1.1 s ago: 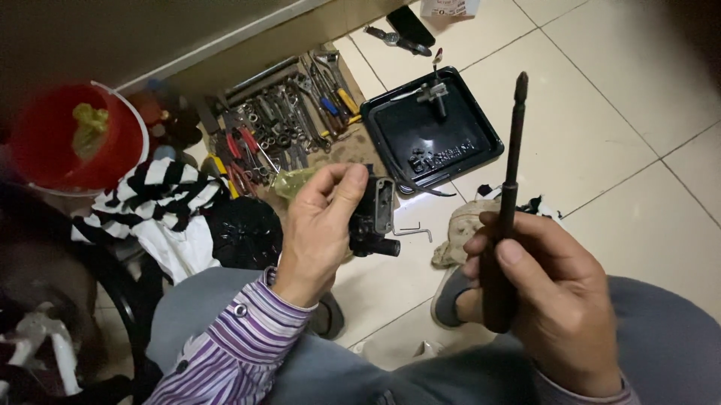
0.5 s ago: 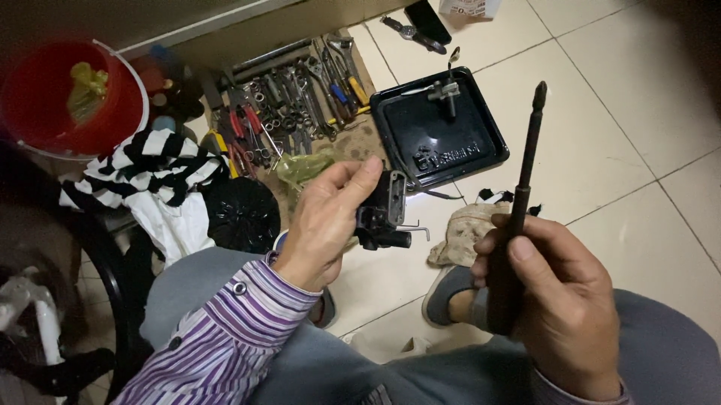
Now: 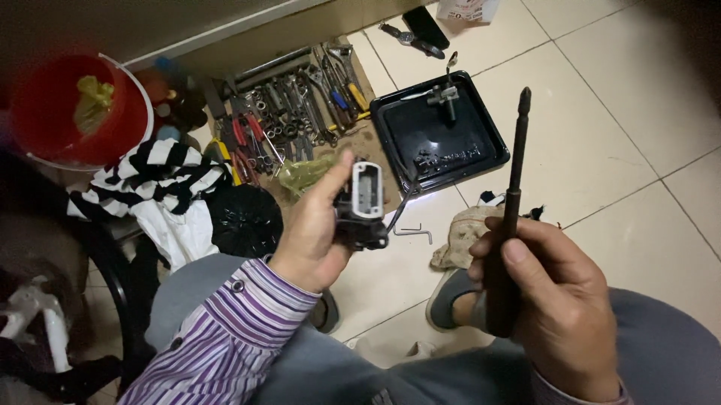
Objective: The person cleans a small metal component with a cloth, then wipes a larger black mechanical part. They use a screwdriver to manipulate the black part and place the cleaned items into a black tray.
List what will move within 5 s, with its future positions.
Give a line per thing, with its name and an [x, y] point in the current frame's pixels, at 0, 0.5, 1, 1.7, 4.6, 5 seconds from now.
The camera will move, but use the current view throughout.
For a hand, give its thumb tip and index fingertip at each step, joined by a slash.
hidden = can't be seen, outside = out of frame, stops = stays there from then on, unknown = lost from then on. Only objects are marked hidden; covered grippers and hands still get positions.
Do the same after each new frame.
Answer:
black brake master cylinder with cable: [362, 208] [323, 200] [316, 199] [336, 207] [295, 186] [312, 183]
wooden-handled screwdriver: [510, 216] [538, 217] [540, 216] [433, 245] [387, 211] [387, 211]
beige cloth rag: [464, 236] [464, 236] [464, 236] [464, 236] [420, 239] [418, 241]
left hand: [349, 152]/[368, 172] [322, 146]/[343, 154] [315, 146]/[366, 164] [311, 147]/[351, 178] [279, 165]/[298, 149] [294, 157]/[315, 158]
right hand: [510, 247]/[492, 226] [506, 249]/[486, 228] [505, 249]/[486, 233] [434, 217]/[434, 213] [422, 254]/[430, 252] [433, 249]/[440, 244]

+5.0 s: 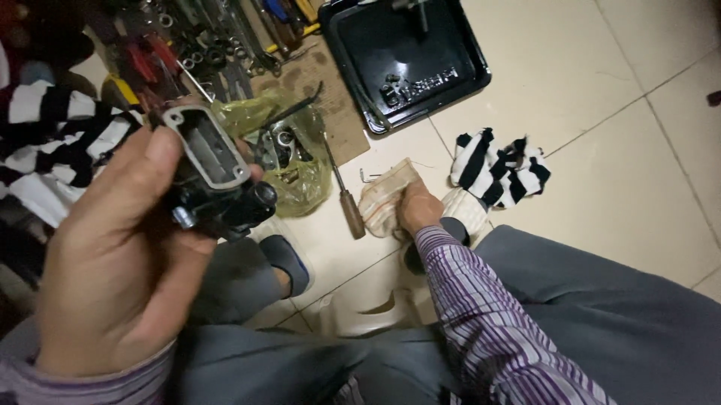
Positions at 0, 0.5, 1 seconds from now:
black brake master cylinder with cable: [214, 174] [248, 180] [272, 222]
beige cloth rag: [386, 199] [377, 204] [325, 195]
left hand: [167, 137]/[215, 130] [219, 149]/[250, 112] [257, 183]/[286, 151]
right hand: [403, 197]/[411, 189] [382, 177]/[387, 178] [337, 234]/[314, 219]

